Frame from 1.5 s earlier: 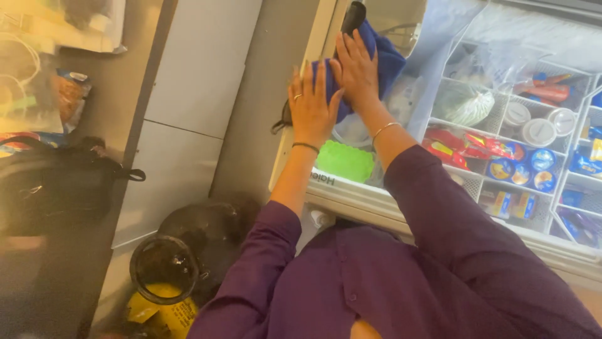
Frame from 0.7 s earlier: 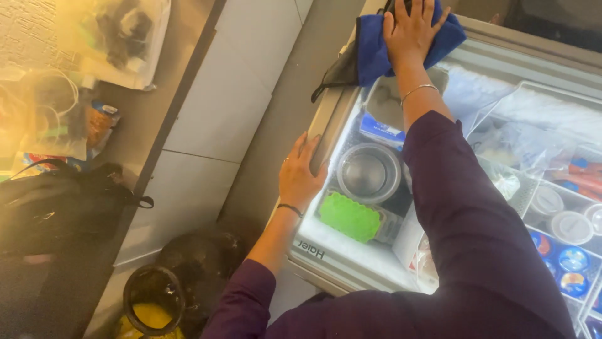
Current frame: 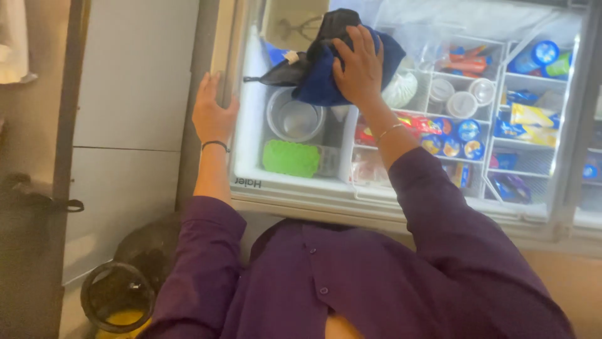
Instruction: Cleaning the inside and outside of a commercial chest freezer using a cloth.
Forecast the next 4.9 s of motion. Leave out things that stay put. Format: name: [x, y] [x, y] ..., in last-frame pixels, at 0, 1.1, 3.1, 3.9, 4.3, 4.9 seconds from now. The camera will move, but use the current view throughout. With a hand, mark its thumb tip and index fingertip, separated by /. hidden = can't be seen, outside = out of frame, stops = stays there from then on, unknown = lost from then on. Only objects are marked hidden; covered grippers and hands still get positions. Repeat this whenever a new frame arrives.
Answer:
blue and grey cleaning cloth: [339, 64] [354, 191] hidden [219, 158] [250, 176] [473, 210]
left hand: [236, 98]/[219, 74] [211, 130]/[198, 109] [225, 138]/[194, 114] [154, 156]/[155, 136] [214, 169]/[195, 145] [467, 222]/[470, 204]
right hand: [337, 61]/[337, 40] [334, 203]/[366, 186] unknown

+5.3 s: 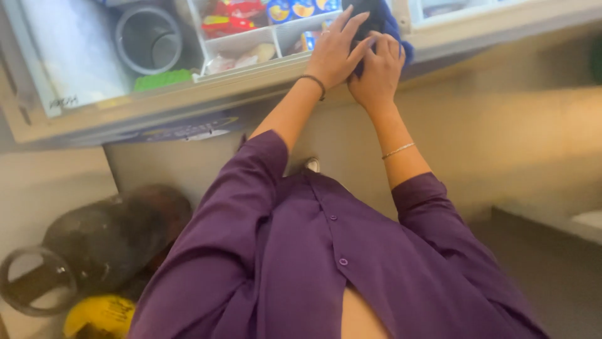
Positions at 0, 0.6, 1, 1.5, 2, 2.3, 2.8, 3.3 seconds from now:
blue and grey cleaning cloth: [374, 28] [172, 50] outside outside outside outside outside [244, 67]
sliding glass freezer lid: [207, 17] [207, 17] outside outside outside outside outside outside
left hand: [369, 42]/[363, 13] [60, 88]/[18, 70] [35, 78]/[17, 69] [83, 55]/[87, 69] [371, 7]/outside outside [366, 10]/outside [36, 106]/[1, 108]
right hand: [347, 66]/[353, 47] [190, 94]/[159, 64] outside outside outside outside outside [258, 75]/[235, 59]

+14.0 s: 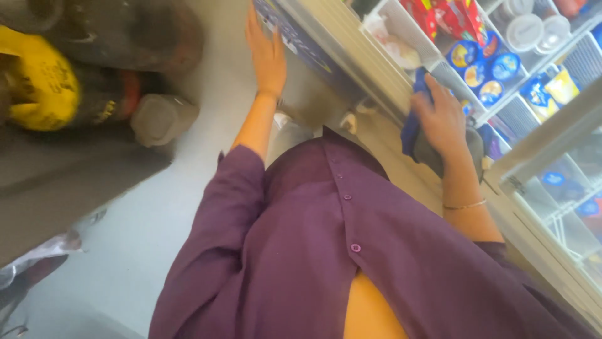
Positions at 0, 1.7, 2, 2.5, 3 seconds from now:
blue and grey cleaning cloth: [435, 132] outside outside outside outside
left hand: [278, 28]/[252, 5] outside outside outside outside
right hand: [417, 99]/[431, 80] outside outside outside outside

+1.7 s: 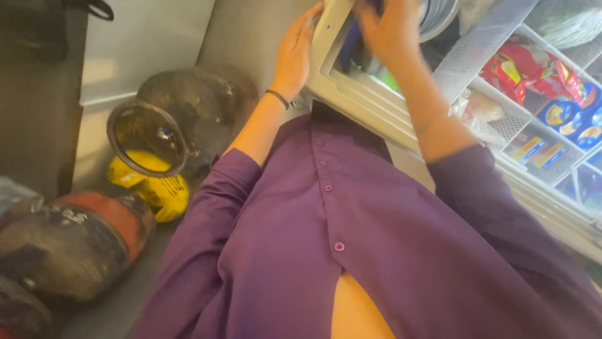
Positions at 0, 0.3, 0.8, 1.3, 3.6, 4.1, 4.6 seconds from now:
blue and grey cleaning cloth: [362, 33] [357, 6] [370, 70] [361, 30] [421, 84] [537, 154] [420, 89]
left hand: [308, 23]/[318, 10] [309, 22]/[320, 4] outside outside unknown
right hand: [352, 30]/[356, 8] [360, 12]/outside [346, 89]/[344, 74] [352, 44]/[355, 21] [360, 87]/[354, 71] [506, 182]/[498, 169] [361, 86]/[374, 46]

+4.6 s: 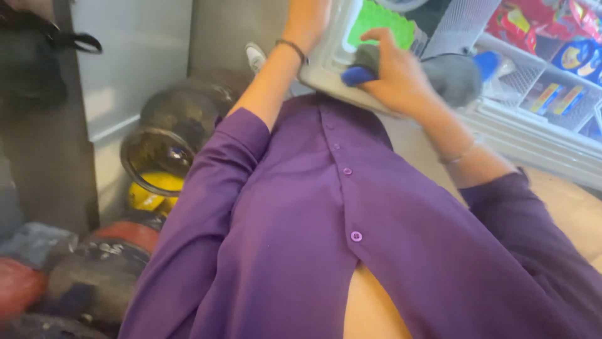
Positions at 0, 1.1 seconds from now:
blue and grey cleaning cloth: [423, 73] outside
right hand: [362, 81]/[369, 38] outside

